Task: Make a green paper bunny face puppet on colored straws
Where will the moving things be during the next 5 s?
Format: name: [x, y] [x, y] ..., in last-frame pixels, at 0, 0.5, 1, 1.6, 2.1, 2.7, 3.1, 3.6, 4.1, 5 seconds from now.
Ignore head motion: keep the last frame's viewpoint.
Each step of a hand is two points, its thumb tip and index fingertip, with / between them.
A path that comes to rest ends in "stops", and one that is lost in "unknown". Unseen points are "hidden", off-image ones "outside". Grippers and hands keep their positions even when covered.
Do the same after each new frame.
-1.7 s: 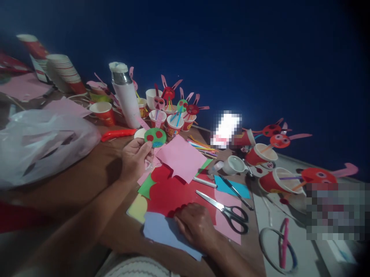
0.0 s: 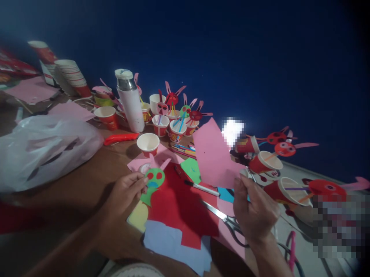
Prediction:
green paper bunny face: [154, 178] [161, 183] [138, 178] [152, 170] [176, 161] [163, 154] [147, 144] [122, 134] [121, 134] [115, 132]
cut pink paper sheet: [215, 156] [218, 170] [180, 164] [177, 185] [181, 188] [180, 173] [220, 164] [183, 190] [174, 196] [149, 179]
left hand: [148, 178]/[144, 189] [155, 183]/[149, 194] [131, 181]/[128, 191] [145, 172]/[142, 180] [169, 163]/[166, 169] [157, 156]/[155, 162] [141, 148]/[138, 154] [119, 140]/[117, 149] [119, 140]/[117, 149] [115, 138]/[115, 147]
right hand: [236, 182]/[234, 174] [230, 188]/[229, 179] [204, 191]/[191, 184] [178, 216]/[172, 211] [183, 212]/[175, 205] [207, 192]/[197, 181] [241, 173]/[238, 164] [218, 181]/[211, 172] [201, 187]/[195, 187] [179, 204]/[169, 190]

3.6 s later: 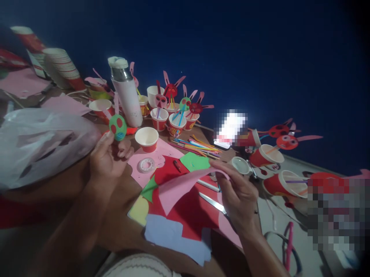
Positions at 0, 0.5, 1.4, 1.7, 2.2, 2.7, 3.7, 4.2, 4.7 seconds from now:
green paper bunny face: [118, 127] [117, 127] [111, 126] [113, 127] [136, 137] [157, 149] [172, 158] [181, 168] [178, 167]
cut pink paper sheet: [184, 185] [174, 192] [148, 174] [136, 202] [136, 197] stops
left hand: [115, 134]/[113, 144] [115, 134]/[113, 144] [110, 131]/[111, 141] [111, 132]/[110, 142] [133, 143]/[129, 151] [151, 150]/[146, 159] [167, 159]/[163, 165] [175, 168]/[172, 172] [174, 167]/[170, 170]
right hand: [220, 175]/[212, 166] [202, 181]/[196, 181] [180, 199]/[169, 184] [156, 220]/[148, 206] [188, 161]/[186, 157] [196, 150]/[195, 150] [186, 184]/[192, 185] [183, 191]/[188, 192] [182, 194]/[185, 194]

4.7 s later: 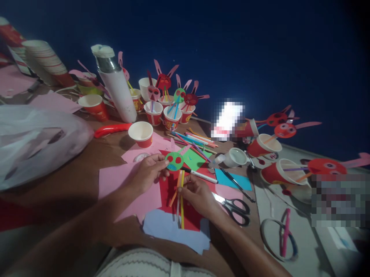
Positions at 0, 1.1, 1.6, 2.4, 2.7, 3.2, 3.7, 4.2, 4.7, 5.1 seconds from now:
green paper bunny face: [174, 161] [178, 166] [180, 168] [182, 166] [182, 166] [180, 162] [179, 164] [181, 172] [186, 174] [190, 168]
left hand: [170, 161]/[166, 164] [173, 165]/[169, 169] [174, 167]/[171, 171] [175, 171]/[174, 177] [175, 173]/[173, 178] [173, 169]/[170, 174] [172, 171]/[171, 174] [174, 180]/[179, 182] [178, 183]/[179, 188] [177, 176]/[169, 178]
right hand: [179, 187]/[182, 187] [188, 174]/[187, 181] [187, 174]/[189, 180] [188, 173]/[191, 179] [189, 172]/[191, 179] [191, 171]/[190, 174] [187, 174]/[184, 174] [188, 175]/[193, 189] [187, 174]/[192, 189] [194, 172]/[195, 185]

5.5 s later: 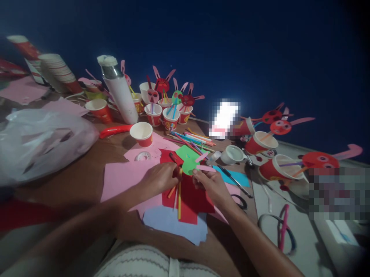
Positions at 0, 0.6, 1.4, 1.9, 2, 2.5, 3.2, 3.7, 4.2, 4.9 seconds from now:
green paper bunny face: [189, 167] [186, 179] [181, 183] stops
bunch of yellow, orange and pink straws: [177, 192] [155, 167] [151, 184] [153, 187] [153, 188] [154, 189] [153, 189] [156, 190] [158, 189] [155, 191]
left hand: [176, 178]/[175, 177] [168, 172]/[165, 174] [166, 191]/[173, 188] [169, 191]/[175, 190] [170, 191]/[175, 190] [171, 191]/[175, 190] [171, 191]/[172, 192] [154, 178]/[157, 181] [164, 197]/[172, 188] [171, 204]/[175, 193]
right hand: [193, 170]/[195, 182] [189, 184]/[191, 196] [184, 210]/[188, 225] [182, 220]/[184, 230] [182, 220]/[185, 231] [183, 219]/[183, 228] [177, 204]/[177, 200] [179, 202]/[177, 200] [179, 203]/[177, 202] [185, 200]/[181, 193]

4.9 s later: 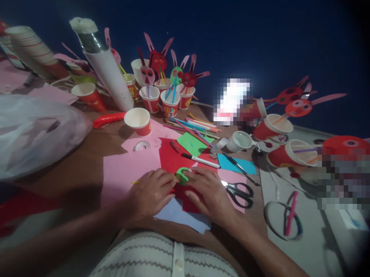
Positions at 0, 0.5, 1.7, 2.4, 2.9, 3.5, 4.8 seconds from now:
left hand: [173, 194]/[178, 183] [173, 192]/[178, 181] [174, 182]/[177, 181] [173, 180]/[174, 182] [173, 181]/[174, 182] [173, 181]/[174, 176] [139, 141]/[143, 143]
right hand: [188, 190]/[184, 184] [206, 185]/[200, 178] [206, 204]/[199, 202] [205, 204]/[199, 202] [205, 205]/[198, 203] [205, 205]/[199, 205] [201, 188]/[198, 194]

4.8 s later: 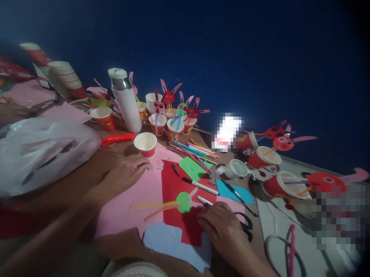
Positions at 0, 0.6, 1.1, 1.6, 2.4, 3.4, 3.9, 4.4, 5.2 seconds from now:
roll of clear tape: [146, 167] [146, 167] [141, 163] [135, 158] [183, 194] [184, 199] [184, 200] [185, 199] [190, 192]
left hand: [147, 164]/[150, 166] [138, 160]/[138, 162] unknown
right hand: [202, 216]/[199, 223] [204, 219]/[200, 223] [204, 220]/[199, 223] [204, 221]/[199, 224] [191, 196]/[187, 181] [192, 197]/[187, 190] [193, 198]/[188, 191] [193, 196]/[189, 190] [198, 188]/[193, 181]

